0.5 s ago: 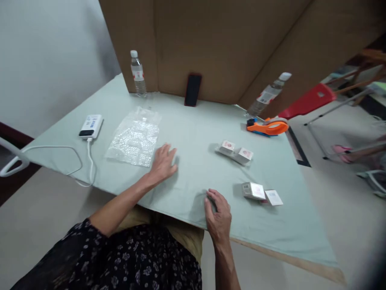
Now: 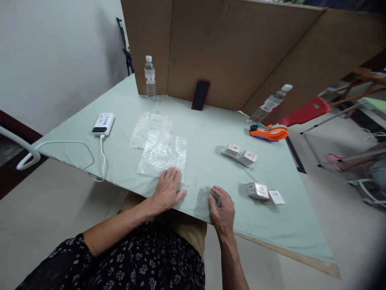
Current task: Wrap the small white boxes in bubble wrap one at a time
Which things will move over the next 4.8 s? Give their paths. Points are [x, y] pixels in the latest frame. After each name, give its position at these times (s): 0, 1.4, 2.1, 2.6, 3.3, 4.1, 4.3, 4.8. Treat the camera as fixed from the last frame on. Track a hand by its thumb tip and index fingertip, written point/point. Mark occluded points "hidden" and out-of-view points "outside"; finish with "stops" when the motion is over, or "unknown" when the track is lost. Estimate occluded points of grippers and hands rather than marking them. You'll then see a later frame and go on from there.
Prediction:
small white box: [258, 191] [189, 171] [186, 167] [186, 171] [186, 168] [189, 169] [188, 176] [186, 176]
clear bubble wrap sheet: [163, 156] [183, 166] [180, 166] [180, 167] [180, 166] [187, 160] [187, 163] [185, 164]
left hand: [183, 189]/[182, 172] [180, 190]/[182, 185] [172, 187]/[177, 188] [173, 187]/[177, 188] [174, 187]/[178, 187] [186, 167]/[186, 169] [183, 172]/[185, 174] [182, 171]/[184, 172]
right hand: [209, 195]/[209, 189] [188, 175]/[190, 166] [183, 171]/[185, 161] [186, 176]/[188, 161] [182, 169]/[188, 166] [192, 170]/[194, 173] [192, 175]/[193, 178] [187, 182]/[183, 176]

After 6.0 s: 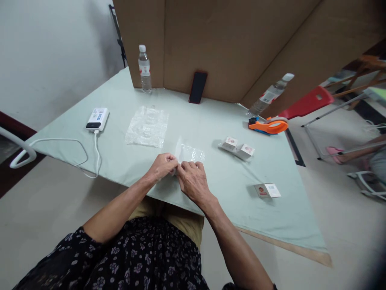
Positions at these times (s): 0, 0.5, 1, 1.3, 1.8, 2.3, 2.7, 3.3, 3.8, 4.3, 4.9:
clear bubble wrap sheet: [187, 160] [190, 164] [186, 163] [184, 159] [183, 159] [183, 162] [184, 163] [184, 168] [180, 169] [179, 168] [177, 168]
left hand: [176, 163]/[176, 164] [179, 169]/[182, 170] [180, 170]/[181, 171] [180, 170]/[181, 171] [181, 169]/[182, 160] [180, 169]/[184, 161] [181, 169]/[186, 165] [181, 170]/[184, 161] [178, 172]/[182, 161] [178, 174]/[183, 161] [179, 169]/[179, 163]
right hand: [181, 173]/[178, 170] [201, 178]/[208, 171] [191, 168]/[198, 159] [186, 165]/[188, 159] [184, 173]/[179, 154] [191, 160]/[196, 154] [185, 156]/[190, 158] [187, 169]/[184, 167] [180, 169]/[183, 168] [183, 159]/[182, 161] [181, 171]/[178, 167]

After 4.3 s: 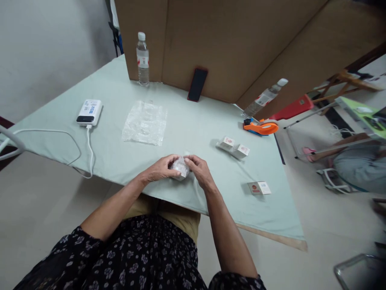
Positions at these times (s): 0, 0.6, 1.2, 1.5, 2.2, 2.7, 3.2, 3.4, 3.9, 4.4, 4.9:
small white box: [180, 168] [177, 169] [181, 165] [185, 167] [238, 163] stops
small white box: [259, 188] [259, 188] [259, 188] [259, 188] [259, 188] [259, 188] [259, 188] [261, 190] [201, 173] [172, 160] [173, 156]
clear bubble wrap sheet: [180, 168] [177, 168] [181, 165] [185, 167] [238, 163] stops
clear bubble wrap sheet: [145, 123] [145, 123] [145, 123] [145, 123] [145, 123] [147, 125] [169, 155] stops
left hand: [180, 174]/[184, 161] [181, 169]/[180, 163] [179, 173]/[181, 154] [183, 171]/[183, 157] [181, 174]/[185, 168] [157, 148]/[155, 139] [177, 194]/[178, 179] [177, 194]/[178, 179] [178, 194]/[178, 179] [178, 194]/[176, 179] [159, 184]/[167, 175]
right hand: [185, 159]/[183, 160] [182, 171]/[179, 167] [181, 172]/[182, 159] [184, 174]/[185, 161] [236, 167]/[243, 158] [214, 188]/[214, 182] [250, 196]/[254, 189] [256, 191]/[271, 189] [202, 178]/[205, 167] [172, 166]/[174, 152] [171, 163]/[171, 151]

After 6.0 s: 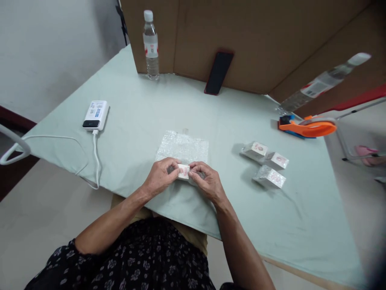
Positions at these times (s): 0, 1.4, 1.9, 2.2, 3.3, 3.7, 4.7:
small white box: [183, 172] hidden hidden [174, 184] [183, 179] [176, 177] [181, 179]
clear bubble wrap sheet: [183, 155] [179, 163] [184, 164] [188, 169] [180, 165] stops
left hand: [176, 170]/[178, 172] [157, 169]/[154, 160] [165, 171]/[161, 173] [174, 177]/[178, 178] [179, 178]/[181, 173] [181, 177]/[179, 165] [178, 178]/[184, 168]
right hand: [190, 171]/[191, 176] [173, 182]/[170, 177] [173, 184]/[171, 177] [179, 193]/[173, 189] [182, 175]/[186, 163] [183, 181]/[175, 162] [183, 153]/[190, 158]

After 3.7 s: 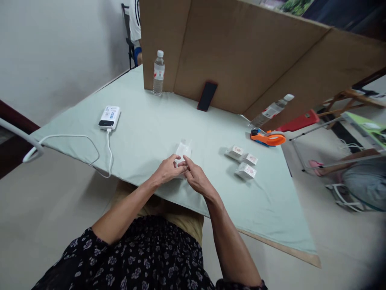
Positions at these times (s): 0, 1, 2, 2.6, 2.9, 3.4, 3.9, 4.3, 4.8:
clear bubble wrap sheet: [182, 158] [181, 160] [182, 166] [181, 168] [182, 169] [179, 168] [179, 166] stops
left hand: [184, 168]/[180, 160] [180, 169]/[184, 163] [178, 170]/[180, 164] [180, 170]/[180, 155] [180, 168]/[181, 155] [177, 159]/[179, 154] [164, 169]/[168, 160] [164, 170]/[167, 161] [164, 170]/[167, 163]
right hand: [185, 170]/[179, 155] [184, 151]/[189, 155] [183, 170]/[181, 165] [182, 173]/[183, 164] [185, 158]/[184, 159] [179, 172]/[178, 164] [181, 172]/[180, 162] [179, 175]/[183, 160] [181, 170]/[176, 164]

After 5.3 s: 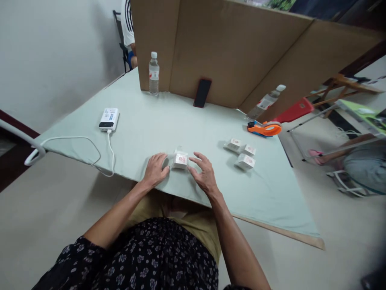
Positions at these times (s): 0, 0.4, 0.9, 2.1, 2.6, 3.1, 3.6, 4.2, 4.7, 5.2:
small white box: [180, 160] [183, 159] [183, 159] [182, 159] [181, 162] [176, 154] [185, 157] [188, 157] stops
clear bubble wrap sheet: [180, 160] [183, 157] [182, 160] [182, 159] [181, 162] [176, 154] [185, 157] [188, 155] [194, 147] [191, 153]
left hand: [167, 166]/[169, 156] [178, 163]/[181, 153] [182, 162]/[184, 154] [182, 163]/[181, 147] [181, 167]/[184, 154] [174, 159]/[176, 141] [182, 162]/[186, 143] [191, 160]/[192, 142] [194, 151]/[189, 137] [189, 146]/[189, 141]
right hand: [188, 167]/[187, 158] [191, 150]/[188, 148] [183, 149]/[181, 150] [186, 167]/[182, 159] [192, 180]/[186, 171] [186, 153]/[186, 145] [196, 167]/[193, 166] [193, 145]/[190, 147] [200, 124]/[199, 128] [199, 142]/[201, 143]

